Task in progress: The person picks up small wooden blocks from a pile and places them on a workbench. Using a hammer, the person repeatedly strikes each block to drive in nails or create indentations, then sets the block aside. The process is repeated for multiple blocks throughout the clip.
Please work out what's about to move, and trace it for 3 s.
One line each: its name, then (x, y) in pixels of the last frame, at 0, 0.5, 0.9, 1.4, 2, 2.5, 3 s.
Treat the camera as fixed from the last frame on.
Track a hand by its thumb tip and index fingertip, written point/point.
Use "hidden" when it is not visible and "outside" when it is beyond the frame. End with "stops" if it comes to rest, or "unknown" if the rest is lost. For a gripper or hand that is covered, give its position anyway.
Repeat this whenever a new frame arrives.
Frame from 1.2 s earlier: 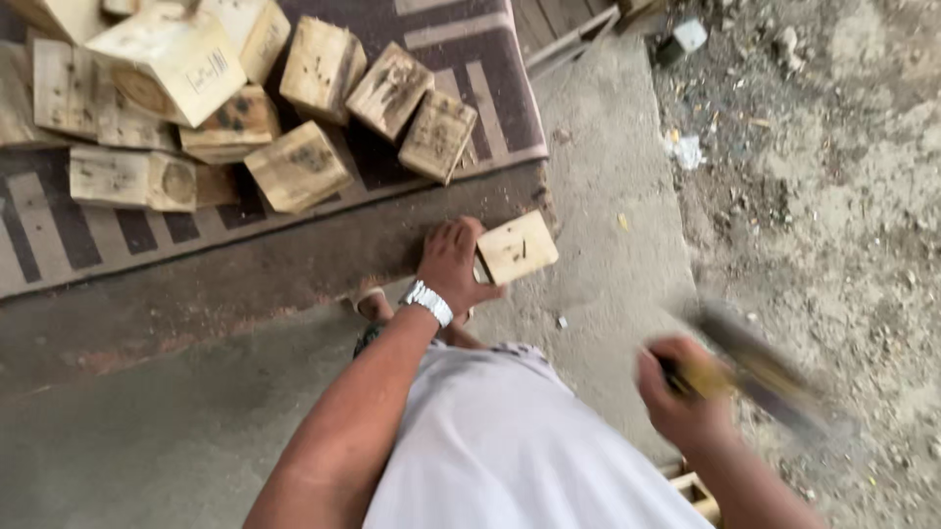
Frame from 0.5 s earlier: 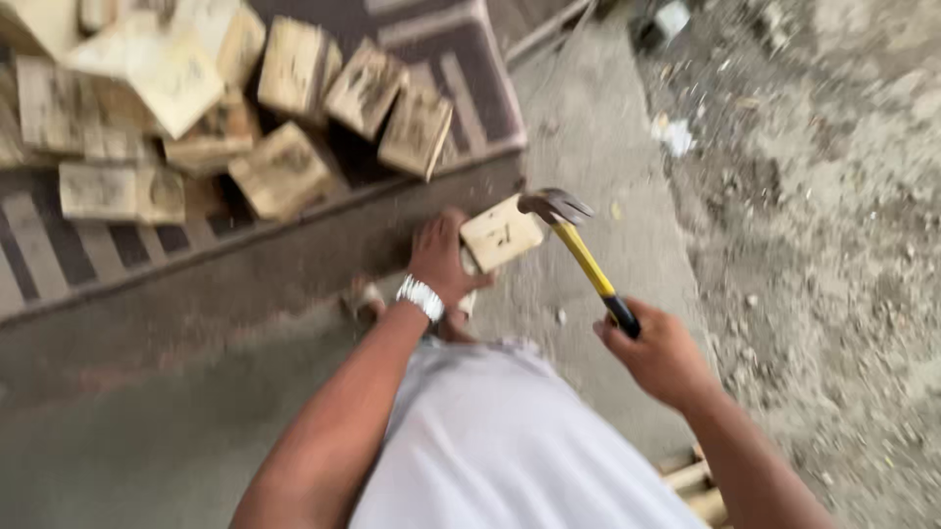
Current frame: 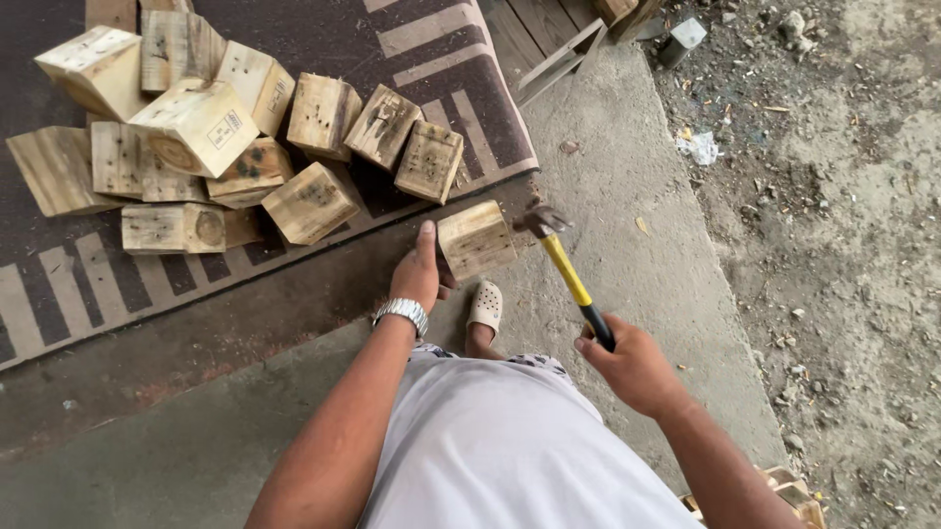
small wooden block: (475, 241) (504, 229) (514, 224) (518, 222) (522, 223) (402, 292) (88, 302)
claw hammer with yellow and black handle: (566, 270) (574, 261) (793, 331) (808, 363) (573, 279) (528, 253) (451, 233)
left hand: (436, 225)/(450, 253) (499, 263)/(466, 200) (509, 261)/(483, 209) (510, 263)/(486, 207) (511, 263)/(487, 208) (400, 328)/(366, 296) (96, 306)/(60, 321)
right hand: (580, 342)/(591, 346) (586, 334)/(601, 340) (630, 344)/(633, 348) (632, 323)/(628, 327) (595, 330)/(608, 343) (586, 319)/(575, 272) (451, 241)/(484, 221)

